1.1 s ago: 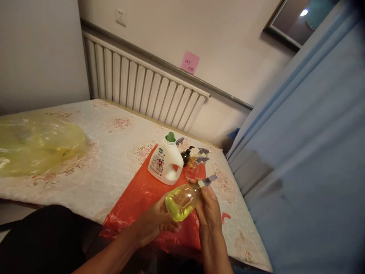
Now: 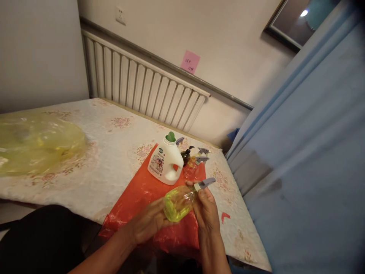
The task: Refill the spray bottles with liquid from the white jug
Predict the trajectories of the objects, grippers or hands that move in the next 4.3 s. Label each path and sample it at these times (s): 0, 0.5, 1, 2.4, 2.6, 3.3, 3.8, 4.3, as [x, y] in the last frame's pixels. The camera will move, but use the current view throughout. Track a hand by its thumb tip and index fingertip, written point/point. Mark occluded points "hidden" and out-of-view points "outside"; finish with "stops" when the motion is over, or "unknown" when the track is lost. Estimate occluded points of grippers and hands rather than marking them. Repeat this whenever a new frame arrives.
clear yellow-green spray bottle: [179, 203] [177, 204] [173, 209] hidden hidden [194, 184] stops
grey and white trigger spray head: [205, 183] [203, 184] [198, 191] hidden hidden [202, 172] stops
left hand: [170, 198]/[182, 194] [172, 208]/[176, 194] [170, 223]/[170, 198] [159, 198]/[159, 192] [161, 197]/[161, 193] [138, 197]/[142, 196] [129, 210]/[132, 210] [126, 211]/[130, 210]
right hand: [199, 188]/[195, 183] [198, 187]/[193, 183] [183, 199]/[184, 197] unknown

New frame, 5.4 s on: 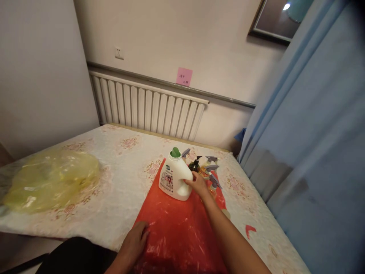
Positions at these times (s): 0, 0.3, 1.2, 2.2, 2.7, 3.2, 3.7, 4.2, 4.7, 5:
white jug with green spout: [175, 177] [175, 176] [171, 173] [167, 171] stops
left hand: [147, 229]/[150, 229] [146, 228]/[149, 227] [145, 231]/[148, 231] [145, 230]/[147, 234] [148, 228]/[149, 231] [155, 229]/[157, 226] [185, 223]/[187, 219] [194, 214]/[189, 192] [175, 202]/[180, 179] [174, 203]/[179, 180]
right hand: [187, 180]/[188, 174] [183, 181]/[184, 176] [180, 176]/[182, 174] [169, 172]/[174, 174] [165, 174]/[170, 175] [183, 207]/[182, 203] [204, 221]/[201, 214] [215, 218]/[226, 198] [201, 200]/[205, 176] [199, 203]/[202, 180]

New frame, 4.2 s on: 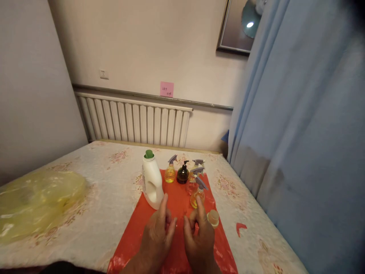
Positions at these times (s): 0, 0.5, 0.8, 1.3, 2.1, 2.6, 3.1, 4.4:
left hand: [171, 216]/[164, 194] [159, 208]/[163, 185] [159, 210]/[163, 187] [160, 213]/[163, 189] [159, 214]/[163, 191] [159, 215]/[163, 191] [159, 217]/[163, 193] [150, 173]/[140, 165]
right hand: [189, 216]/[196, 195] [184, 203]/[186, 179] [184, 207]/[185, 183] [184, 209]/[185, 186] [184, 211]/[184, 187] [183, 212]/[183, 189] [183, 214]/[183, 190] [147, 166]/[156, 156]

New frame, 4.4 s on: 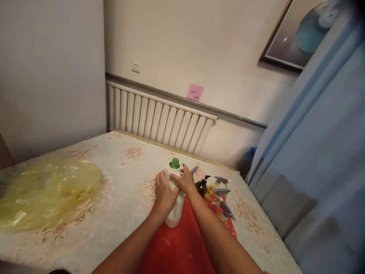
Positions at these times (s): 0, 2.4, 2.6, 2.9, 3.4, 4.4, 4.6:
clear yellow-green spray bottle: [220, 217] hidden [216, 233] [212, 265] outside outside outside
grey and white trigger spray head: [225, 209] hidden [224, 215] [217, 240] [216, 267] [239, 273] [235, 272]
white jug with green spout: [173, 194] [190, 241] stops
left hand: [175, 185]/[164, 173] [178, 272]/[173, 257] outside/[178, 264] outside/[203, 252] outside outside outside

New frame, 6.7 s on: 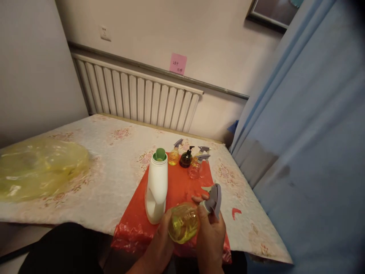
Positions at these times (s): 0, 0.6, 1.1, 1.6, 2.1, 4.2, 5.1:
clear yellow-green spray bottle: [184, 222] [181, 238] [179, 231] [178, 229] [178, 230] [169, 234] [169, 230]
grey and white trigger spray head: [213, 200] [200, 209] [196, 204] [201, 207] [208, 206] [191, 180] [182, 182]
right hand: [199, 203]/[201, 196] [193, 228]/[186, 208] [191, 216]/[193, 198] [191, 210]/[193, 196] [194, 213]/[194, 196] [189, 179]/[187, 182] [188, 193]/[189, 189]

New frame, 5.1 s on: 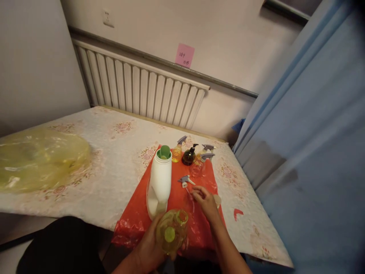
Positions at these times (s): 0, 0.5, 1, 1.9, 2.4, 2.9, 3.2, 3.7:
clear yellow-green spray bottle: [172, 231] [177, 230] [182, 228] [191, 166] [184, 156] [182, 153] [182, 152] [180, 150]
left hand: [169, 210]/[184, 224] [181, 248]/[177, 217] unknown
right hand: [192, 192]/[192, 189] [172, 256]/[182, 210] [178, 245]/[190, 208] [188, 176]/[192, 155] [184, 162]/[185, 144] [184, 160]/[183, 141] [187, 159]/[181, 140] [186, 156]/[179, 138]

